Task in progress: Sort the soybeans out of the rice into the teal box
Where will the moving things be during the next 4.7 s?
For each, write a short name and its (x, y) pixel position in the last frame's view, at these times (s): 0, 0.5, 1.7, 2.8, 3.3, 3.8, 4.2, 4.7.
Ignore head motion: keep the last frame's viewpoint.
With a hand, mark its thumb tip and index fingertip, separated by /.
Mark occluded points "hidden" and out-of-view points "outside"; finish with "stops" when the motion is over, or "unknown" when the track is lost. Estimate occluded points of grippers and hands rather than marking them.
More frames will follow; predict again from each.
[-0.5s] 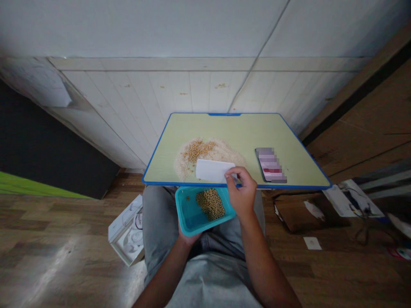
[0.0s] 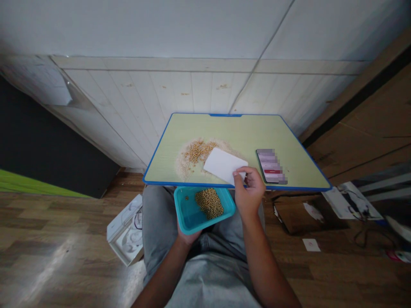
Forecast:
white card: (225, 166) (229, 169) (235, 166) (222, 168) (222, 169) (218, 171) stops
right hand: (236, 173)/(235, 173) (239, 175)/(238, 175) (244, 170)/(244, 171) (233, 173)/(232, 175) (233, 174)/(232, 175) (230, 176)/(228, 178) stops

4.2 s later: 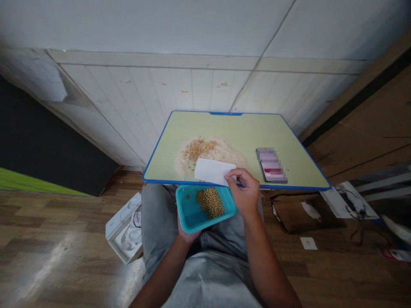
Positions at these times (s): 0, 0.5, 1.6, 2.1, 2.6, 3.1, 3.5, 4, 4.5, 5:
white card: (215, 172) (218, 171) (217, 170) (243, 156) (230, 152) (227, 151) (223, 151) (216, 155) (213, 159) (217, 159)
right hand: (228, 177)/(226, 179) (230, 176)/(229, 178) (228, 176)/(227, 177) (250, 163)/(251, 164) (240, 157)/(238, 157) (238, 158)/(235, 158) (234, 157)/(231, 157) (228, 159)/(225, 160) (225, 162)/(222, 163) (228, 163)/(227, 164)

